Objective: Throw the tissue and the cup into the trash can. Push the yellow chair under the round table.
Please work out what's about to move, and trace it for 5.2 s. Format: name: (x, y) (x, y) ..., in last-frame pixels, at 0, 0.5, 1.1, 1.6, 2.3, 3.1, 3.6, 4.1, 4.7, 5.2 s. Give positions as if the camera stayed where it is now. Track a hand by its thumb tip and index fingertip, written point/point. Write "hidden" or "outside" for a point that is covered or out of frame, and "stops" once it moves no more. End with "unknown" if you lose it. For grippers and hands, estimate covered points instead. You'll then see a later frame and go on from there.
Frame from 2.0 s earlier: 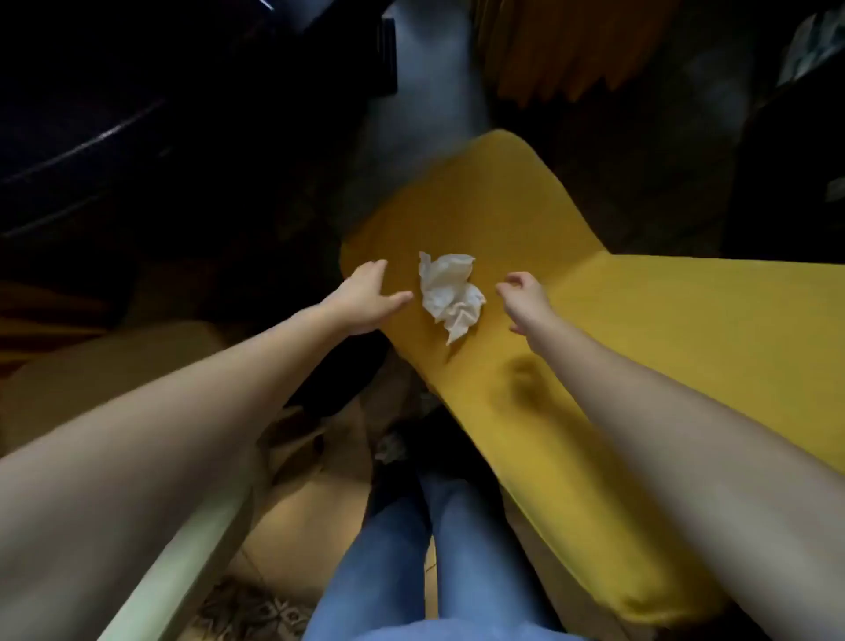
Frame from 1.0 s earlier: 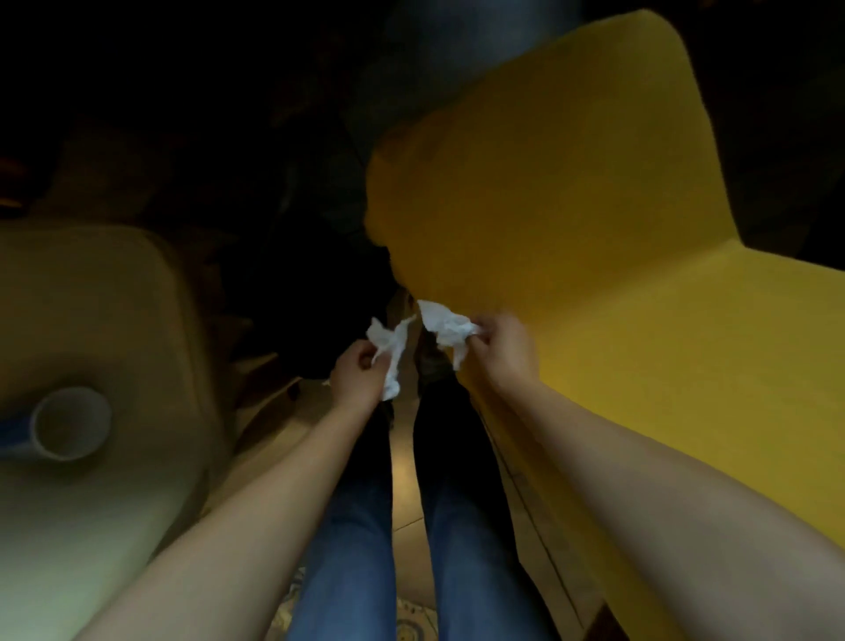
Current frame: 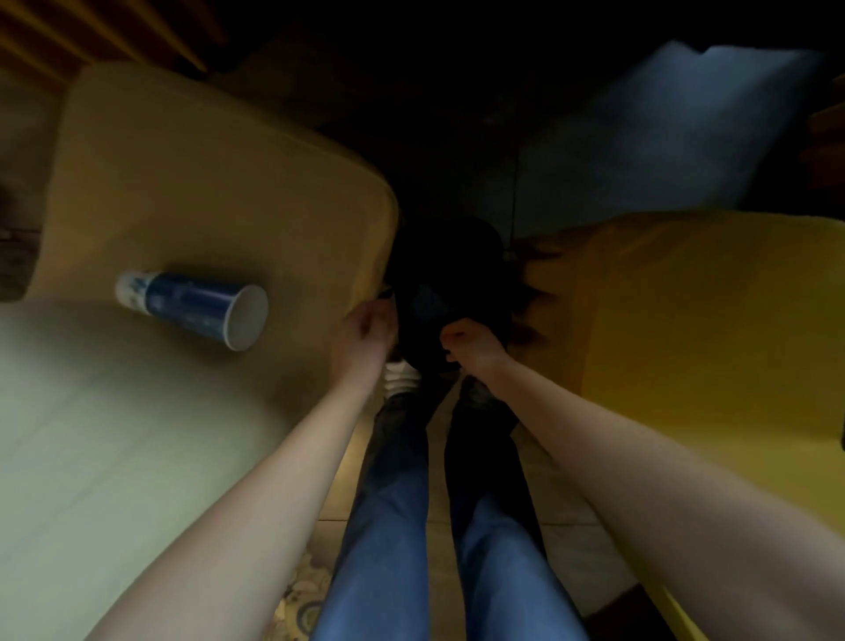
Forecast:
blue paper cup: (194, 307) (219, 304) (376, 322) (466, 311) (455, 253) (455, 253) (455, 253) (455, 253) (455, 253) hidden
yellow covered chair: (720, 377) (720, 377) (720, 377) (720, 377) (720, 377) (720, 377) (697, 384) (707, 416) (766, 420) outside
left hand: (383, 310)/(397, 301) (145, 279)/(114, 271) (308, 352)/(312, 354) (446, 372)/(448, 370) (582, 454)/(552, 373) outside outside outside outside outside
right hand: (438, 335)/(438, 334) (279, 339)/(297, 326) (405, 308)/(402, 313) (490, 303)/(503, 279) (596, 438)/(617, 368) outside outside outside outside outside

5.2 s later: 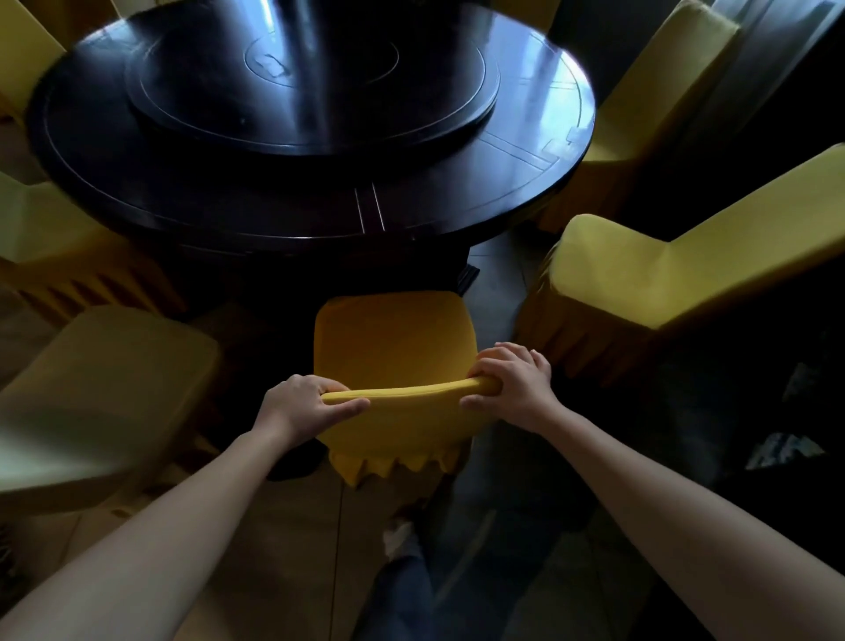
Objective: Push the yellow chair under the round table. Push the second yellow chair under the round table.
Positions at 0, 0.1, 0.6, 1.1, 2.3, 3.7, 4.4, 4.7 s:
yellow covered chair: (400, 386) (398, 377) (393, 349) (393, 336) (461, 314) stops
left hand: (366, 398)/(352, 393) (367, 379)/(352, 376) (366, 312)/(351, 320) (361, 276)/(348, 288) (560, 240)/(542, 208) outside outside/(832, 114) (840, 165)/(802, 150)
right hand: (459, 396)/(467, 376) (456, 378)/(464, 358) (444, 316)/(451, 305) (433, 280)/(440, 273) (568, 255)/(571, 225) outside outside/(844, 134) (841, 169)/(817, 173)

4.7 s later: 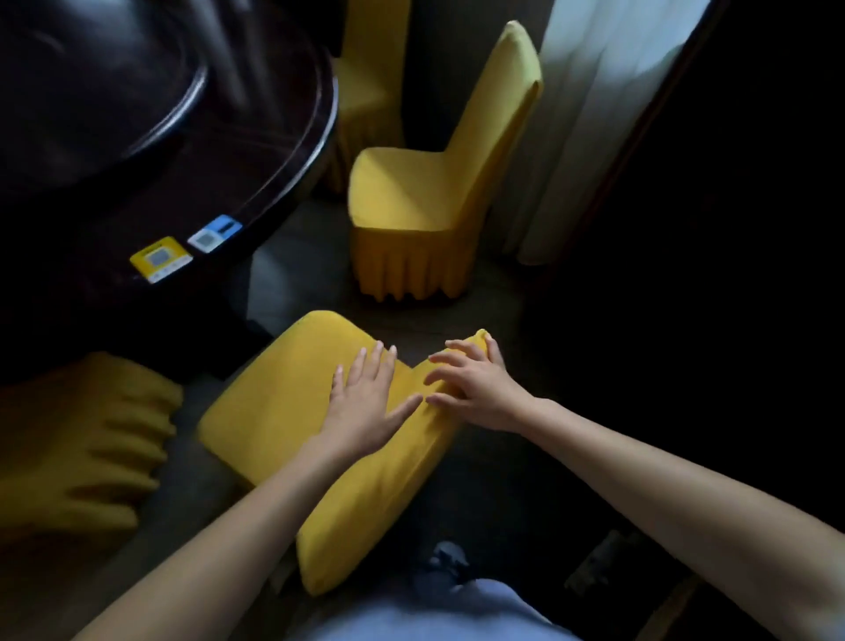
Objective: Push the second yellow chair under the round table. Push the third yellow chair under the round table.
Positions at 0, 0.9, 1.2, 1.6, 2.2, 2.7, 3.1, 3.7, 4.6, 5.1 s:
yellow covered chair: (343, 436) (355, 423) (331, 399) (287, 372) (259, 342) (252, 331) (247, 334) (387, 165) stops
left hand: (419, 392)/(393, 342) (404, 494)/(375, 457) (351, 445)/(328, 421) (254, 385)/(248, 392) (193, 312)/(196, 334) (186, 297)/(195, 315) (196, 302)/(200, 308) (370, 180)/(356, 154) (526, 96)/(508, 79) (541, 38)/(522, 27)
right hand: (426, 396)/(423, 381) (434, 427)/(430, 387) (391, 387)/(393, 352) (315, 348)/(332, 320) (264, 290)/(284, 269) (255, 276)/(276, 258) (256, 278)/(275, 255) (377, 202)/(376, 172) (549, 103)/(554, 79) (553, 41)/(556, 16)

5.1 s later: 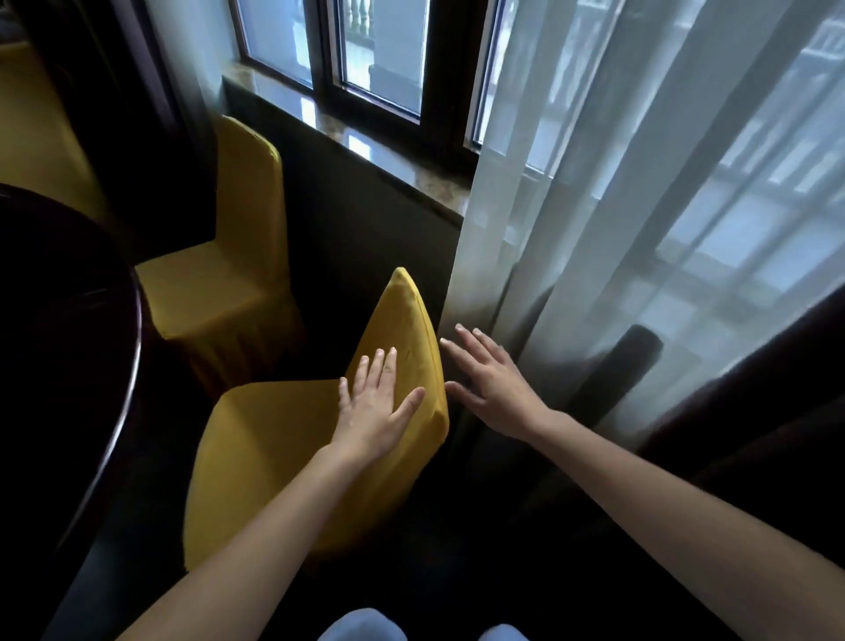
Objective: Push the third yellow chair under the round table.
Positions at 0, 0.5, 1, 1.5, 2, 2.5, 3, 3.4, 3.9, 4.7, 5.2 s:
yellow covered chair: (323, 430) (323, 430) (340, 435) (338, 431) (299, 433) (269, 454) (258, 459) (271, 472) (230, 485) (204, 475) (208, 472)
left hand: (422, 389)/(392, 346) (410, 333)/(380, 311) (443, 361)/(408, 372) (447, 364)/(413, 376) (392, 362)/(363, 366) (329, 394)/(298, 415) (302, 400)/(285, 431) (334, 435)/(309, 466) (280, 410)/(255, 452) (206, 389)/(185, 435) (205, 393)/(193, 435)
right hand: (444, 380)/(443, 333) (434, 340)/(409, 304) (430, 332)/(400, 320) (426, 326)/(399, 313) (385, 320)/(356, 309) (343, 334)/(308, 335) (317, 347)/(299, 334) (354, 375)/(334, 363) (280, 365)/(260, 352) (214, 350)/(199, 341) (215, 349)/(195, 337)

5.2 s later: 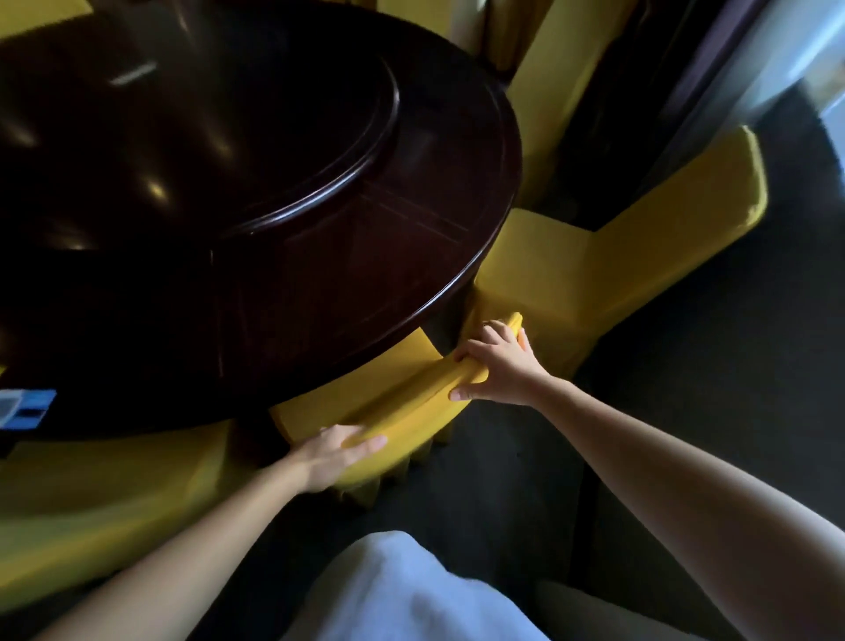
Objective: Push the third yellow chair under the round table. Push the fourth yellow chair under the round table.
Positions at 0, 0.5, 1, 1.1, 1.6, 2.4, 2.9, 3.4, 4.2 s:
yellow covered chair: (389, 410) (377, 374) stops
yellow covered chair: (581, 278) (581, 278) (581, 278) (581, 278) (581, 278) (590, 263) (591, 263) (598, 257) (553, 226)
left hand: (391, 433)/(370, 427) (519, 333)/(506, 305) (660, 260)/(638, 228) (684, 244)/(657, 216) (715, 205)/(695, 183) (773, 166)/(732, 177) (764, 181)/(718, 183) (751, 185)/(714, 186) (647, 165)/(611, 186)
right hand: (447, 392)/(453, 355) (511, 367)/(514, 322) (679, 266)/(694, 229) (702, 249)/(716, 214) (740, 205)/(748, 175) (759, 180)/(735, 152) (754, 170)/(718, 158) (750, 176)/(715, 167) (640, 164)/(615, 155)

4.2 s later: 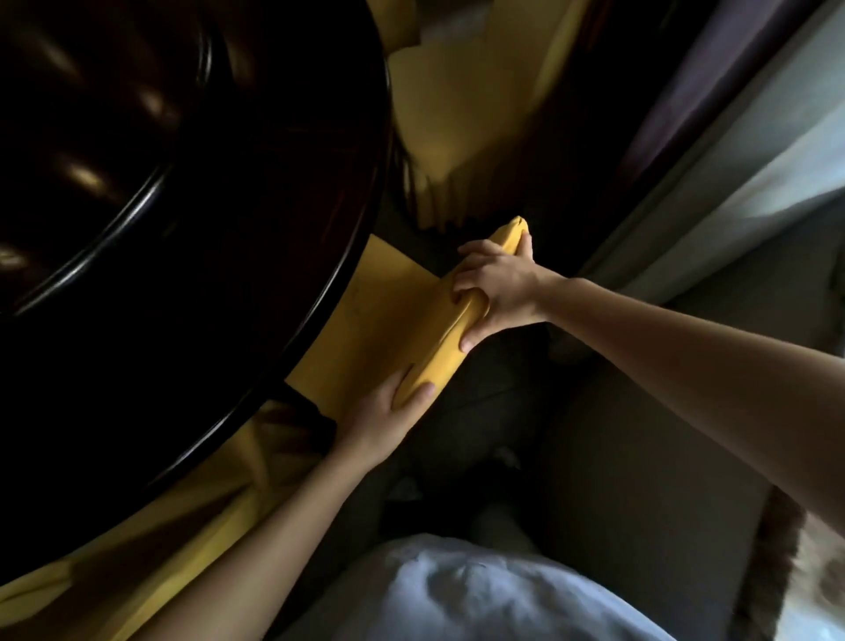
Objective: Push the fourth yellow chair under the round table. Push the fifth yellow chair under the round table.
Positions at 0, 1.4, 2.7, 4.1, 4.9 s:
yellow covered chair: (409, 337) (386, 330) (379, 321) stops
left hand: (433, 382)/(416, 363) (421, 335)/(405, 336) (546, 33)/(510, 6) outside outside
right hand: (457, 346)/(448, 296) (438, 309)/(427, 259) (558, 51)/(554, 6) outside outside

